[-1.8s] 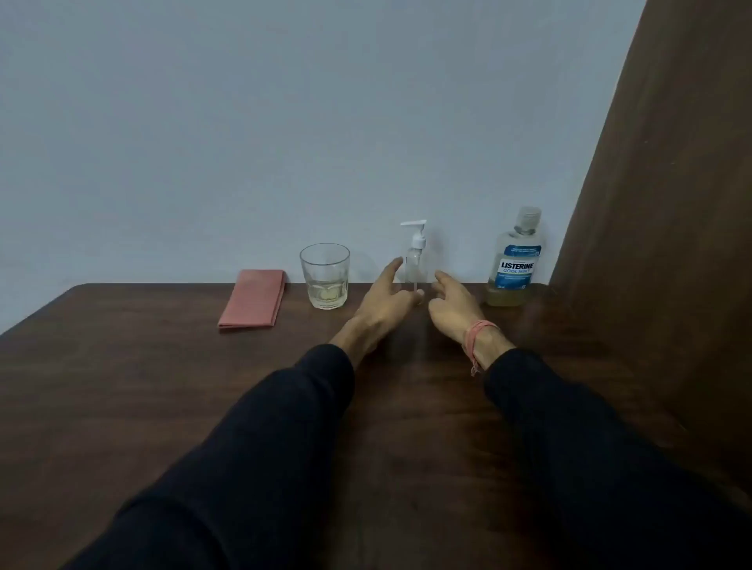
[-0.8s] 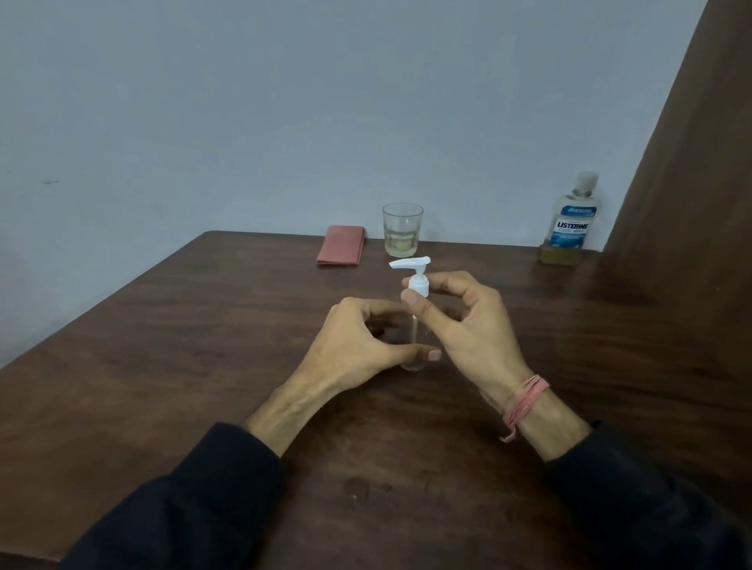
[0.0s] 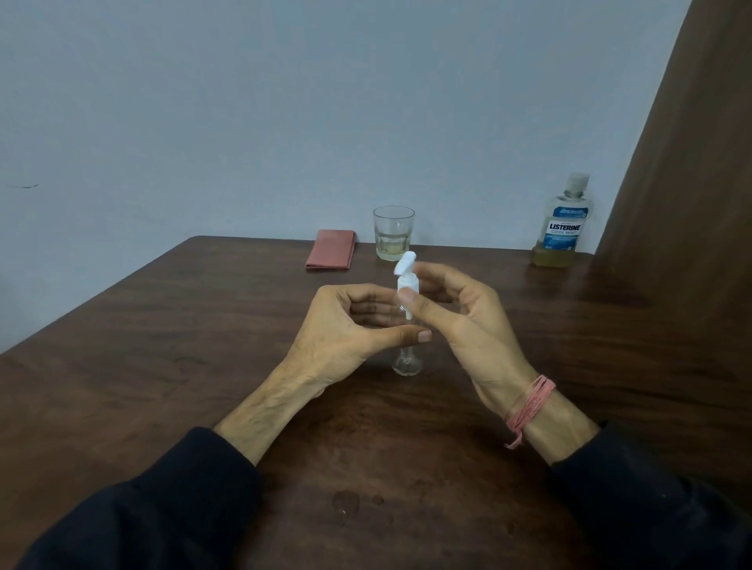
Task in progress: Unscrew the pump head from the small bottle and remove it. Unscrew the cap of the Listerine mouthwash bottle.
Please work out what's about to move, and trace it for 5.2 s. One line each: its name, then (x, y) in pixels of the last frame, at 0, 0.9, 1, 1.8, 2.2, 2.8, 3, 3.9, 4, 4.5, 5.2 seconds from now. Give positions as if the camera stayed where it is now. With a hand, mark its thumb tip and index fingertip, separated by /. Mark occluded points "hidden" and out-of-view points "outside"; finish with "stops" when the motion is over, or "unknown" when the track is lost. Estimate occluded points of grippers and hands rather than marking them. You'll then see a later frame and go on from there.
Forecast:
white pump head with tube: (408, 281) (414, 282) (413, 282) (412, 281) (413, 282) (487, 212) (520, 220) (469, 322) (468, 322) (452, 310) (452, 310)
left hand: (418, 335)/(406, 303) (422, 336)/(409, 303) (424, 335)/(410, 302) (423, 334)/(409, 302) (417, 332)/(407, 301) (426, 338)/(412, 303) (425, 337)/(410, 305) (424, 335)/(406, 300) (425, 334)/(406, 300) (427, 294)/(375, 228) (578, 248)/(550, 208)
right hand: (404, 293)/(407, 272) (414, 293)/(413, 276) (413, 293)/(416, 272) (411, 291)/(413, 280) (401, 295)/(419, 282) (485, 228)/(478, 216) (521, 222)/(513, 222) (456, 315)/(476, 312) (454, 315)/(476, 311) (477, 267)/(498, 265) (609, 226)/(624, 203)

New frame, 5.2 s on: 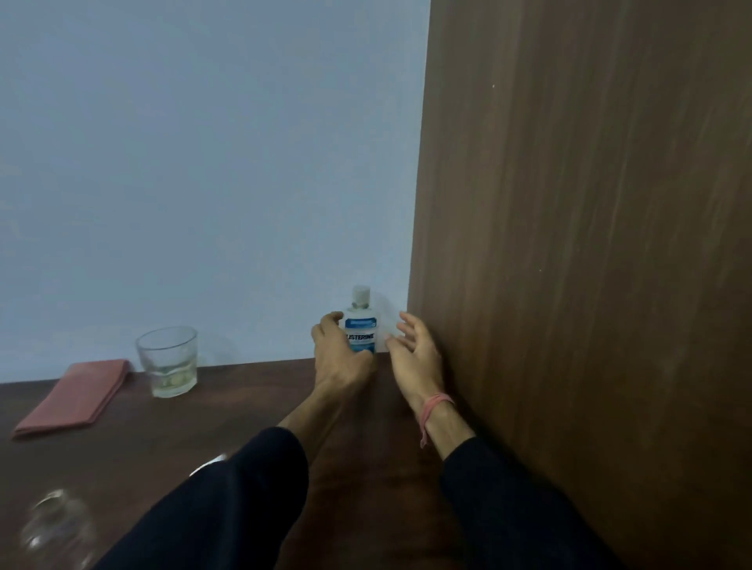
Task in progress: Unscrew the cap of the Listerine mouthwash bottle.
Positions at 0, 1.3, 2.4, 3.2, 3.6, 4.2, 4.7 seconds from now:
Listerine mouthwash bottle: (360, 333) (335, 482) (291, 518) (290, 520) (294, 517) (283, 508) (268, 495)
translucent mouthwash cap: (361, 295) (341, 399) (278, 437) (266, 449) (271, 431) (354, 412) (342, 501)
left hand: (367, 361)/(341, 320) (330, 522)/(327, 464) (284, 549)/(278, 476) (284, 549)/(278, 479) (285, 551)/(279, 481) (277, 544)/(254, 474) (257, 525)/(237, 460)
right hand: (387, 339)/(400, 314) (343, 441)/(355, 390) (301, 442)/(288, 402) (276, 454)/(283, 399) (291, 441)/(306, 382) (366, 406)/(360, 372) (336, 498)/(324, 482)

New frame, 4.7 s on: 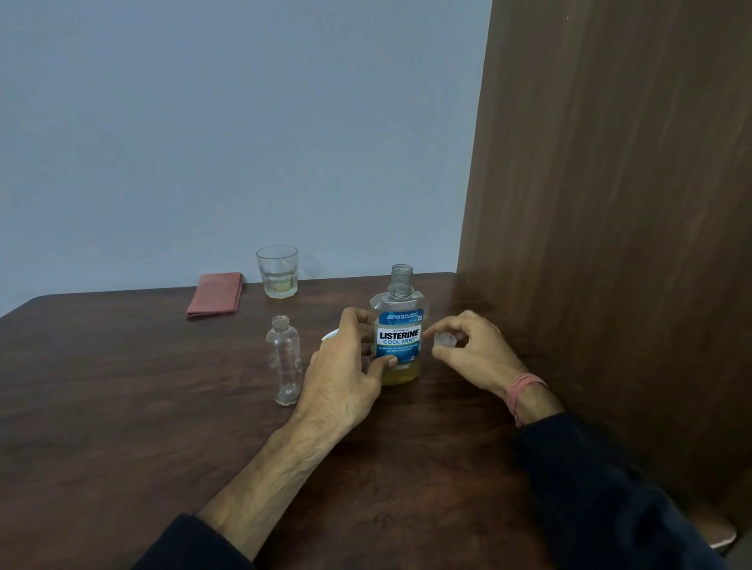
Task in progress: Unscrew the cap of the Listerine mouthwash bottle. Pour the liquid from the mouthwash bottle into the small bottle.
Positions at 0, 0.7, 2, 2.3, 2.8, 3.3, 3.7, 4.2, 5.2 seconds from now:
small clear bottle: (284, 361) (284, 361) (289, 358) (292, 357) (304, 355) (308, 356) stops
Listerine mouthwash bottle: (398, 334) (397, 332) (346, 309) (344, 327) (356, 321) (367, 312) (371, 307) (377, 304) (380, 297)
left hand: (390, 354)/(372, 316) (388, 358)/(370, 310) (297, 336)/(277, 319) (304, 338)/(280, 320) (312, 340)/(292, 321) (317, 346)/(295, 323) stops
right hand: (434, 348)/(424, 339) (437, 302)/(434, 279) (332, 314)/(329, 255) (338, 335)/(316, 284) (350, 327)/(324, 280) (351, 325)/(326, 282) (355, 324)/(326, 284) (360, 323)/(329, 282) (361, 323)/(323, 281)

